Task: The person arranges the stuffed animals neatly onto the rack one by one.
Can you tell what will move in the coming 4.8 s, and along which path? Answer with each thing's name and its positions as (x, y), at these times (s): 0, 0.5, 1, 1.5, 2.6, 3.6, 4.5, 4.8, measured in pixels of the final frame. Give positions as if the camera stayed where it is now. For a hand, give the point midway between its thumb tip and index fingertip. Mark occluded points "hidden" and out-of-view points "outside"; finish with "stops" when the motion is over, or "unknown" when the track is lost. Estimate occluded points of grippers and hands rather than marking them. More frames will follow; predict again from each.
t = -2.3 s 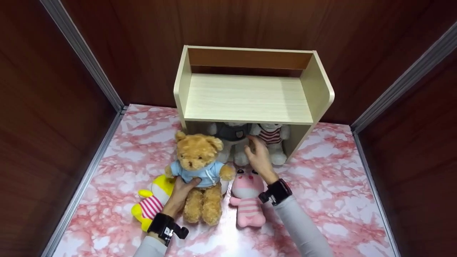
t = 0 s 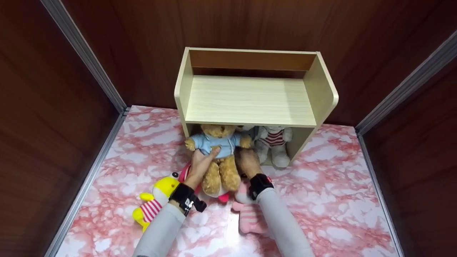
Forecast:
brown teddy bear in blue hoodie: (218, 148) (218, 141) (219, 138) (218, 136) (217, 136) (213, 136) stops
left hand: (219, 146) (217, 138) (211, 129) (207, 131) (214, 135) (227, 144) (220, 151) (225, 157)

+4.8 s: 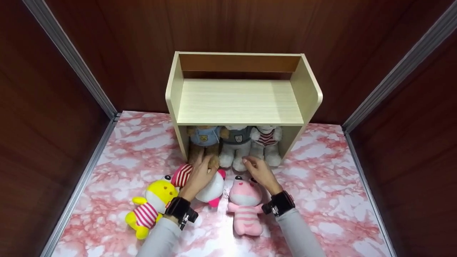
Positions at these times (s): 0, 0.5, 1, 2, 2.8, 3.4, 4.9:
pink frog plush: (246, 205) (246, 205) (248, 203) (247, 187) (243, 174) (243, 168) (281, 89)
left hand: (217, 158) (222, 165) (225, 171) (237, 174) (238, 175) (239, 171) (217, 178)
right hand: (247, 157) (255, 168) (254, 179) (258, 166) (260, 161) (252, 173) (290, 100)

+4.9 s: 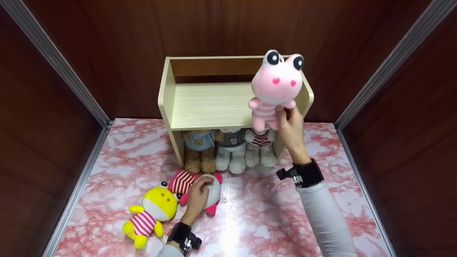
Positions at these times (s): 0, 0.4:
pink frog plush: (273, 91) (278, 76)
right hand: (282, 101) (285, 84)

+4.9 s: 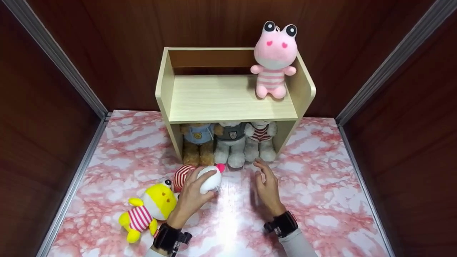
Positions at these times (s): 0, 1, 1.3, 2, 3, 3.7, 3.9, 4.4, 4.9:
white and pink panda plush with glasses: (199, 179) (225, 183) (224, 182) (231, 165) (234, 158) (227, 114) (230, 96) (231, 68) (229, 59)
left hand: (218, 178) (222, 169) (220, 165) (217, 162) (231, 163) (223, 123) (225, 107) (226, 80) (224, 69)
right hand: (260, 166) (239, 177) (239, 180) (246, 171) (246, 168) (253, 165) (253, 166) (252, 168) (252, 170)

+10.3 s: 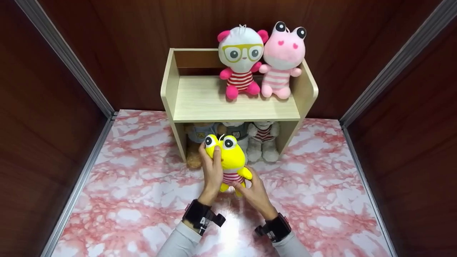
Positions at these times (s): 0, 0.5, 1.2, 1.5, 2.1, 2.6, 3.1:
yellow frog plush: (229, 163) (232, 159) (236, 152) (236, 151) (205, 90) (198, 71) (194, 64)
left hand: (216, 142) (221, 143) (232, 158) (230, 156) (201, 101) (191, 81) (188, 75)
right hand: (240, 171) (242, 170) (245, 163) (243, 160) (248, 161) (246, 164) (245, 165)

